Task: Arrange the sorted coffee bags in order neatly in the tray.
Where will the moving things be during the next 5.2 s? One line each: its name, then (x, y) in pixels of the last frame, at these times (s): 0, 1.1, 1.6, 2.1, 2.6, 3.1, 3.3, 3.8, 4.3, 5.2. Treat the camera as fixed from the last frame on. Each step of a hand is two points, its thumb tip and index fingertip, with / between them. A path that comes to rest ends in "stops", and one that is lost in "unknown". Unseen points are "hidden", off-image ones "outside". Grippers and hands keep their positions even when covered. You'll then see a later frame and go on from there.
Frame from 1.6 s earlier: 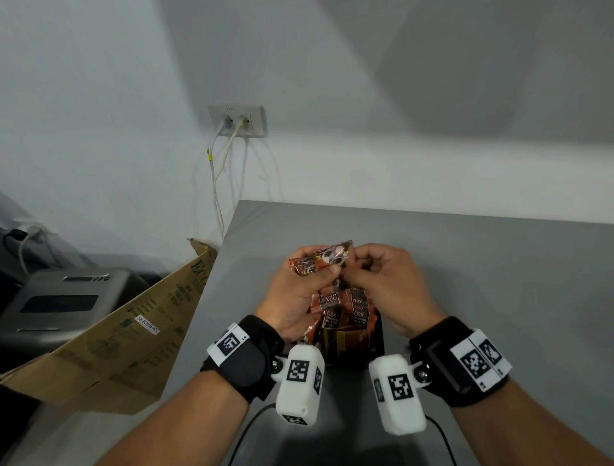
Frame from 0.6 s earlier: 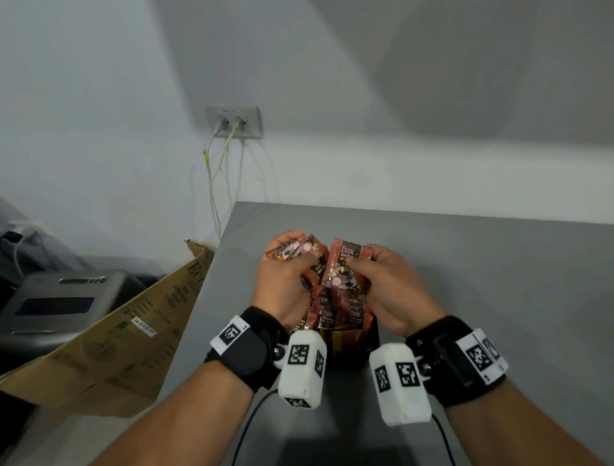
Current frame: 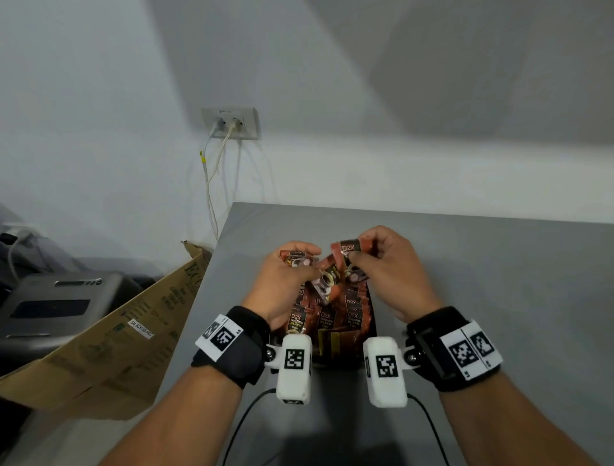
bunch of red-black coffee sachets: (307, 267) (310, 280) (306, 286) (298, 273) (302, 287) (311, 272) (310, 268) (304, 269) (298, 262) (321, 276)
stack of red-black coffee sachets: (352, 259) (344, 266) (349, 263) (339, 283) (365, 265) (359, 275) (354, 277) (350, 278) (357, 268) hidden
left hand: (320, 277)/(323, 254) (327, 299)/(332, 267) (312, 283)/(323, 259) (321, 286)/(319, 263) (282, 264)/(307, 258) (308, 279)/(303, 262) (308, 278)/(294, 275) (319, 268)/(319, 250) (305, 255)/(309, 253) (328, 263)/(342, 269)
right hand: (352, 256)/(353, 252) (344, 260)/(343, 255) (353, 260)/(350, 249) (335, 279)/(327, 271) (367, 261)/(357, 255) (358, 271)/(346, 266) (353, 274)/(345, 266) (350, 274)/(340, 266) (360, 265)/(352, 256) (323, 267)/(325, 242)

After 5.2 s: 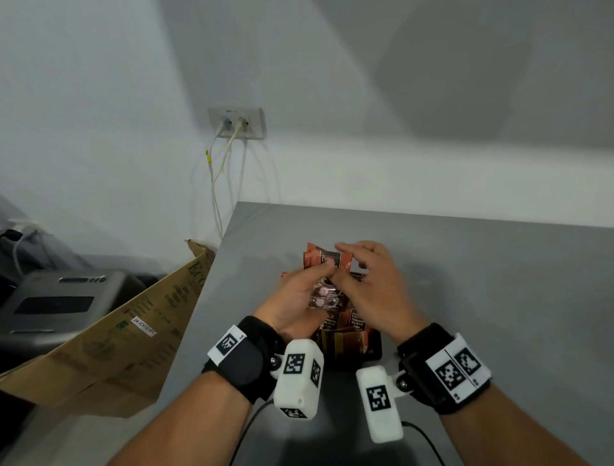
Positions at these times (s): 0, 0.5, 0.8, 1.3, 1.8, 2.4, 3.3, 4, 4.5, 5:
bunch of red-black coffee sachets: (326, 277) (322, 283) (295, 274) (297, 295) (298, 300) (299, 304) (306, 288) (297, 296) (297, 288) (287, 294)
red-black coffee sachet: hidden hidden hidden hidden hidden hidden (345, 292) (357, 328) (356, 332) hidden
left hand: (334, 264)/(347, 270) (336, 283)/(345, 264) (305, 284)/(317, 251) (296, 318)/(311, 290) (301, 323)/(317, 293) (301, 325)/(315, 296) (327, 306)/(322, 282) (308, 309)/(311, 287) (315, 299)/(310, 279) (297, 306)/(298, 285)
right hand: (328, 268)/(330, 243) (315, 315)/(303, 261) (346, 278)/(338, 257) (345, 339)/(332, 334) (336, 358)/(335, 361) (341, 345)/(334, 347) (349, 294)/(348, 288) (358, 330)/(351, 313) (339, 294)/(336, 288) (341, 315)/(330, 313)

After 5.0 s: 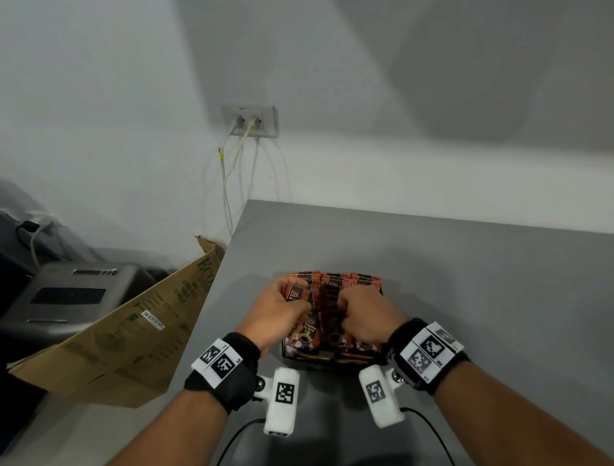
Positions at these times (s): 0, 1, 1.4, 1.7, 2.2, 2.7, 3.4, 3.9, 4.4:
bunch of red-black coffee sachets: (297, 294) (272, 282) (271, 289) (282, 293) (293, 288) (301, 295) (290, 293) (296, 298) hidden
red-black coffee sachet: hidden hidden hidden hidden (347, 293) (366, 334) (367, 336) hidden hidden
left hand: (308, 307)/(308, 285) (285, 286)/(283, 270) (286, 297)/(286, 280) (285, 300)/(299, 281) (303, 291)/(308, 276) (313, 302)/(314, 282) (291, 294)/(302, 281) (299, 302)/(299, 284) (306, 321)/(313, 316)
right hand: (352, 317)/(340, 315) (321, 307)/(316, 307) (316, 314)/(307, 318) (317, 302)/(307, 296) (365, 291)/(363, 293) (379, 330)/(374, 326) (348, 296)/(340, 297) (342, 321)/(333, 324) (356, 350)/(349, 337)

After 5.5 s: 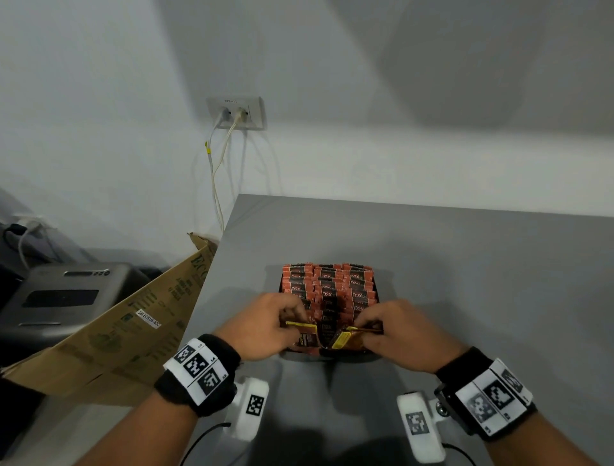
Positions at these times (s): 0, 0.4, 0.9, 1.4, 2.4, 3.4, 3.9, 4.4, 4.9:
bunch of red coffee sachets with yellow labels: (301, 332) (296, 285) (330, 282) (332, 290) (315, 264) (313, 265) (317, 261) (313, 253) (312, 253)
stack of red coffee sachets with yellow labels: (349, 337) (361, 277) hidden hidden (362, 257) (362, 245) (358, 261) (362, 259) (363, 249)
left hand: (298, 332)/(306, 328) (285, 281)/(287, 272) (341, 270)/(344, 269) (335, 288)/(342, 268) (326, 265)/(328, 251) (323, 266)/(330, 251) (335, 263)/(338, 256) (326, 260)/(317, 233) (331, 260)/(331, 249)
right hand: (359, 337)/(351, 337) (373, 280)/(368, 274) (338, 284)/(335, 274) (319, 322)/(316, 253) (361, 261)/(359, 241) (366, 248)/(358, 238) (353, 260)/(343, 253) (360, 261)/(349, 252) (361, 249)/(349, 242)

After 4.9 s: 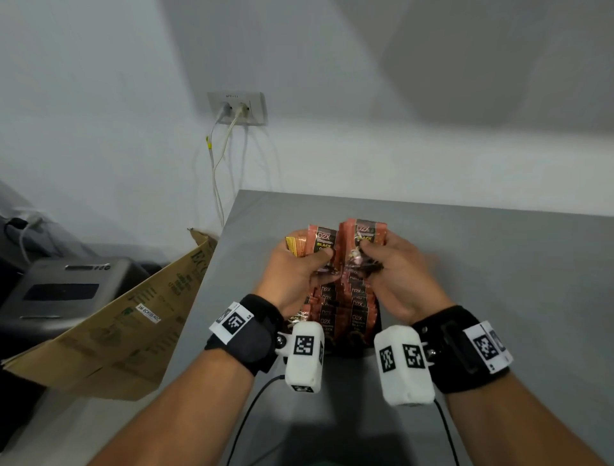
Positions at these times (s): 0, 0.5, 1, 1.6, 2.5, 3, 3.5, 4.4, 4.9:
bunch of red coffee sachets with yellow labels: (312, 247) (309, 276) (319, 266) (325, 274) (296, 270) (299, 283) (313, 283) (295, 284) (270, 265)
stack of red coffee sachets with yellow labels: (363, 243) (385, 236) (351, 261) hidden hidden hidden hidden hidden hidden
left hand: (330, 254)/(330, 243) (296, 243)/(322, 242) (334, 245)/(337, 244) (334, 269)/(344, 257) (312, 271)/(313, 255) (306, 294)/(314, 271) (334, 307)/(331, 271) (301, 296)/(310, 271) (287, 266)/(286, 251)
right hand: (360, 243)/(349, 236) (388, 235)/(377, 230) (348, 257)/(334, 253) (314, 316)/(308, 234) (365, 314)/(357, 312) (368, 321)/(358, 315) (340, 290)/(333, 279) (332, 313)/(331, 307) (323, 290)/(317, 289)

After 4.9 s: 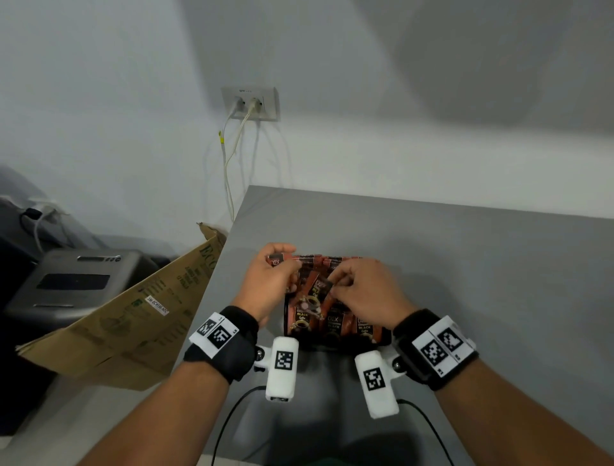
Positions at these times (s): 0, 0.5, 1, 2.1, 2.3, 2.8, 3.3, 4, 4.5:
bunch of red coffee sachets with yellow labels: (280, 261) (285, 279) (300, 271) hidden hidden hidden hidden hidden hidden
red-black coffee sachet: hidden hidden hidden (359, 292) (373, 320) (367, 327) hidden hidden (367, 329)
left hand: (297, 263)/(296, 248) (291, 282)/(300, 260) (321, 282)/(321, 265) (323, 293)/(322, 279) (309, 291)/(308, 280) (311, 302)/(317, 291) (334, 315)/(343, 312) (328, 296)/(323, 259) (311, 274)/(303, 248)
right hand: (333, 288)/(327, 286) (314, 312)/(303, 305) (350, 277)/(347, 274) (372, 286)/(367, 280) (384, 311)/(380, 308) (368, 320)/(365, 301) (365, 328)/(359, 323) (345, 302)/(359, 269) (362, 283)/(374, 260)

